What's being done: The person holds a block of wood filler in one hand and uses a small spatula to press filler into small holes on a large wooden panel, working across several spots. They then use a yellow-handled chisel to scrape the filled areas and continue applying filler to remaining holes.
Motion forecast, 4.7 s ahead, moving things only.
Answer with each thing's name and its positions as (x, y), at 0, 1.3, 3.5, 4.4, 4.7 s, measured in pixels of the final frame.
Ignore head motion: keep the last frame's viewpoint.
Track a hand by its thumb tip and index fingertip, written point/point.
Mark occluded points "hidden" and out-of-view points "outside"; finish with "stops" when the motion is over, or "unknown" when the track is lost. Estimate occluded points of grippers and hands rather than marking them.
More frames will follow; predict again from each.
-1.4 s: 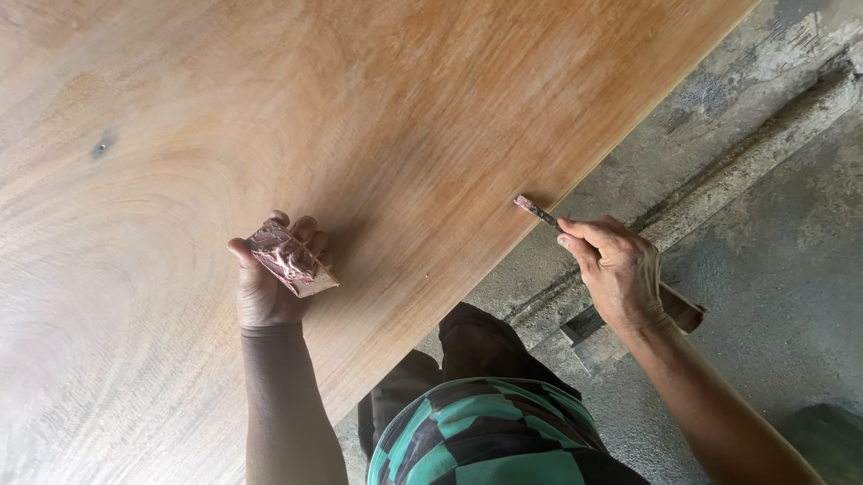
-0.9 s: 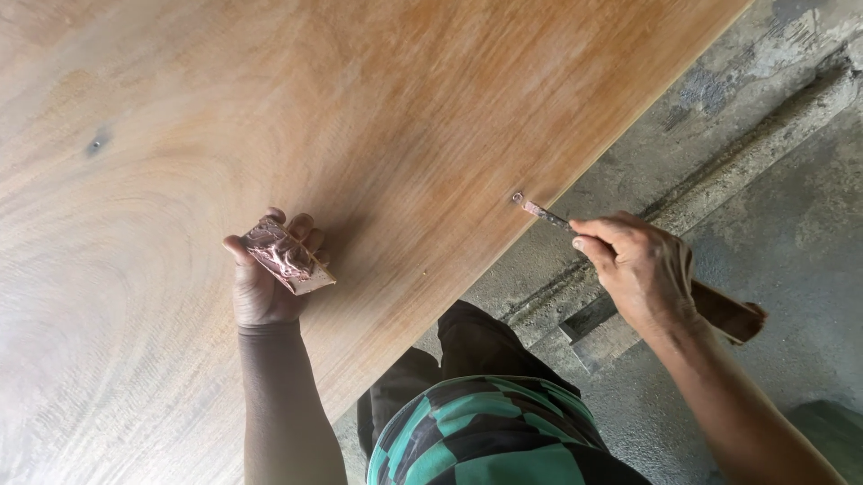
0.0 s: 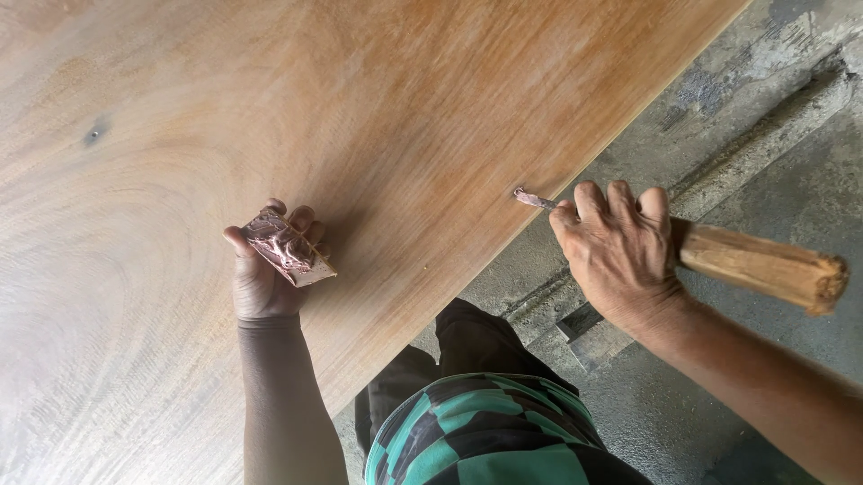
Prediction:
small wooden block with pink filler: (287, 248) (288, 247) hidden outside outside
narrow spatula with wooden handle: (667, 240) (620, 257) (832, 155) outside outside
right hand: (581, 222)/(573, 202) (565, 233)/(570, 219) (821, 138)/(813, 123) outside outside

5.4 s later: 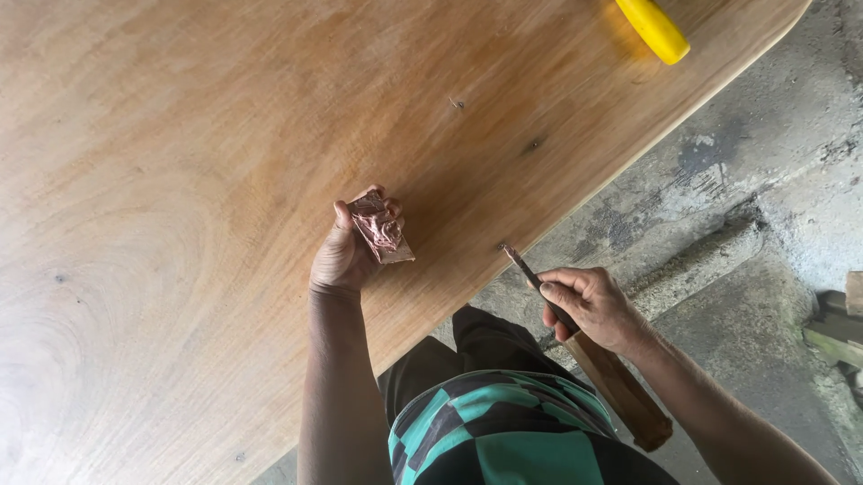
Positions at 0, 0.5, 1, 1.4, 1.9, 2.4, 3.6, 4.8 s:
small wooden block with pink filler: (380, 226) (381, 226) (384, 224) (384, 224) (385, 225) (384, 225) (383, 224) (399, 241)
narrow spatula with wooden handle: (583, 342) (588, 338) (601, 298) (605, 269) (621, 239) (622, 202) (624, 230) (549, 276)
left hand: (334, 205)/(379, 190) (335, 203)/(381, 189) (338, 202)/(383, 188) (339, 201)/(383, 189) (341, 202)/(382, 187) (341, 202)/(382, 188) (341, 203)/(381, 188) (372, 234)/(386, 207)
right hand: (544, 287)/(530, 288) (543, 281)/(534, 281) (553, 277)/(555, 266) (553, 263)/(550, 254) (562, 249)/(552, 241) (559, 230)/(548, 228) (559, 244)/(554, 234) (444, 234)/(466, 252)

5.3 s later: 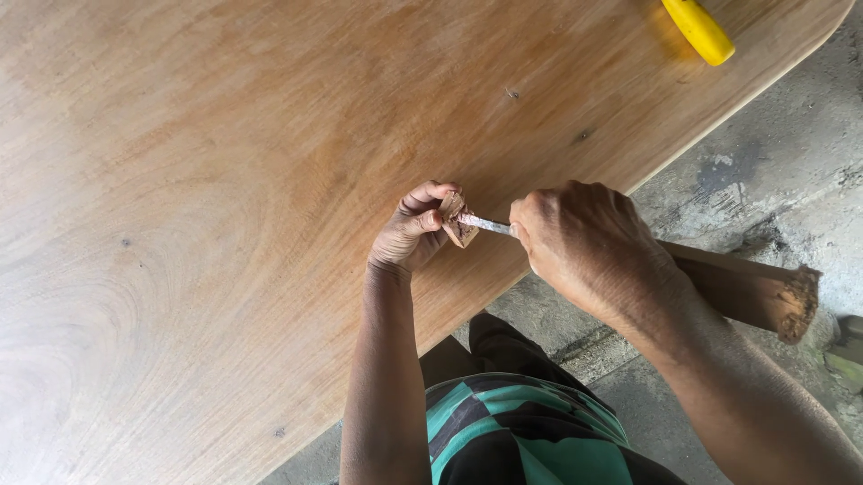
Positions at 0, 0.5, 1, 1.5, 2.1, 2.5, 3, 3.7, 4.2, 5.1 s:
small wooden block with pink filler: (458, 220) (460, 226) (437, 214) (440, 213) (441, 212) (441, 214) (441, 211) (439, 217) stops
narrow spatula with wooden handle: (627, 261) (604, 246) (665, 290) (650, 287) (671, 288) (664, 293) (667, 290) (664, 211) (672, 212) (659, 191)
left hand: (436, 218)/(447, 190) (437, 219)/(449, 195) (401, 187)/(442, 183) stops
right hand: (517, 221)/(541, 240) (542, 217)/(543, 229) (615, 264)/(620, 263) (591, 267)/(596, 258) (604, 267)/(608, 260) (597, 268)/(602, 265) (601, 264)/(607, 263) (617, 179)/(624, 178) (620, 181)/(629, 185) (606, 164)/(614, 168)

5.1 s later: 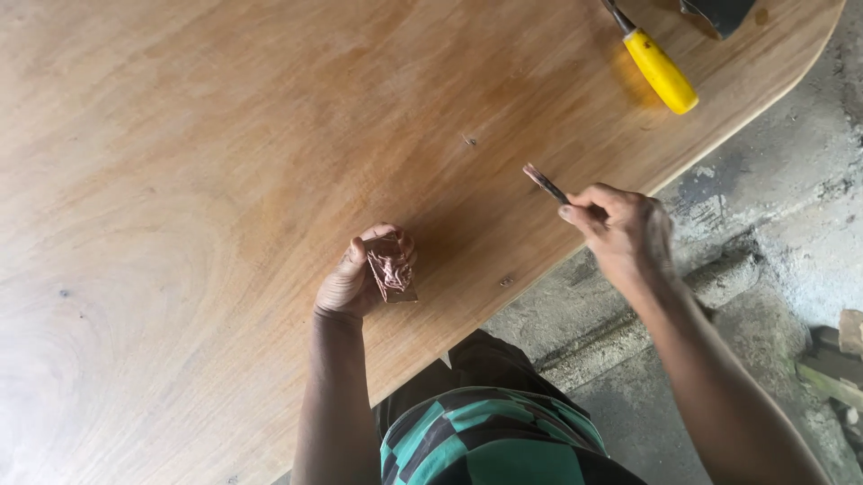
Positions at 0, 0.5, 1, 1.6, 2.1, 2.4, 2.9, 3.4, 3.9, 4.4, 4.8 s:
small wooden block with pink filler: (391, 271) (395, 267) (398, 269) (401, 268) (402, 268) (401, 265) (401, 267) (400, 266) (399, 269) (383, 267) (378, 258)
narrow spatula with wooden handle: (616, 242) (555, 207) (558, 230) (561, 206) (571, 203) (570, 200) (576, 202) (586, 200) (586, 199) (625, 266) (671, 359)
left hand: (352, 243)/(393, 233) (358, 243)/(396, 229) (360, 243)/(397, 231) (367, 240)/(401, 228) (367, 239)/(402, 228) (366, 238)/(401, 226) (367, 238)/(401, 227) (366, 239)/(401, 228) (363, 239)/(398, 227) (344, 239)/(388, 236) (339, 233)/(378, 223)
right hand: (565, 211)/(573, 215) (506, 182)/(517, 177) (526, 175)/(521, 179) (520, 165)/(518, 172) (518, 168)/(522, 167) (514, 175)/(526, 170) (516, 172)/(529, 169) (521, 174)/(534, 173) (519, 171)/(531, 170) (587, 232)/(586, 235) (682, 312)/(664, 311)

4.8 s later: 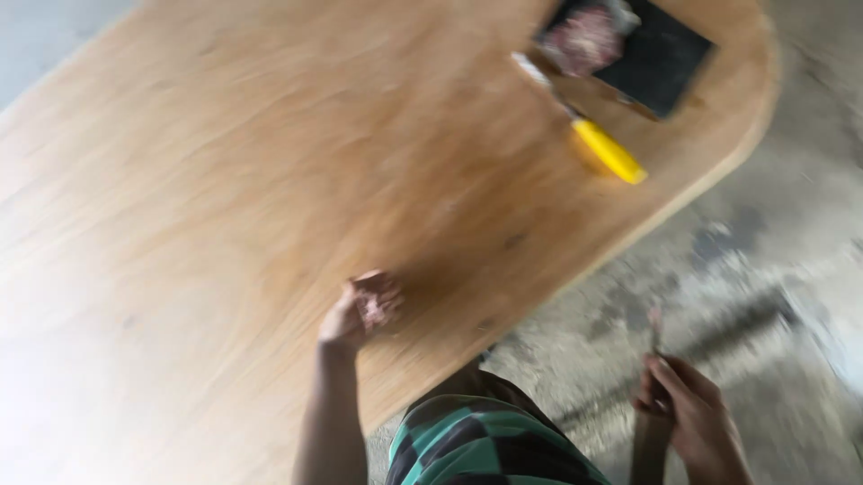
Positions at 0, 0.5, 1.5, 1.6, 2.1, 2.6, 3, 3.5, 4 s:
small wooden block with pink filler: (378, 303) (308, 354) outside outside outside outside outside outside outside
narrow spatula with wooden handle: (653, 408) (630, 346) outside outside (87, 464) outside outside outside outside
left hand: (344, 280)/(380, 273) (284, 317)/(331, 298) outside outside outside outside outside outside outside
right hand: (660, 361)/(645, 360) (621, 325)/(617, 328) outside outside (60, 475)/(62, 453) outside outside outside outside

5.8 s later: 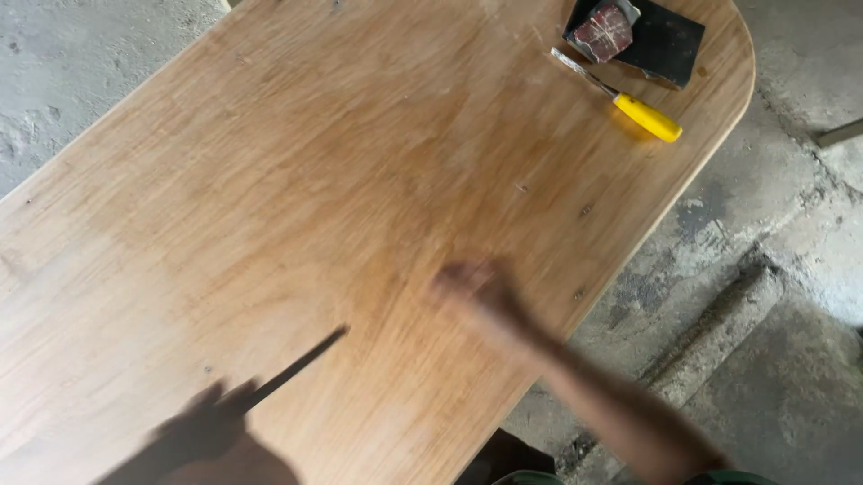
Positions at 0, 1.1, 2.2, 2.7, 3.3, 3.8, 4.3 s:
narrow spatula with wooden handle: (222, 414) outside outside outside outside outside outside
yellow-handled chisel: (616, 97) outside outside outside outside outside outside
left hand: (238, 414)/(261, 391) outside outside outside outside outside outside
right hand: (434, 288)/(438, 298) (316, 468)/(294, 465) outside outside outside outside outside

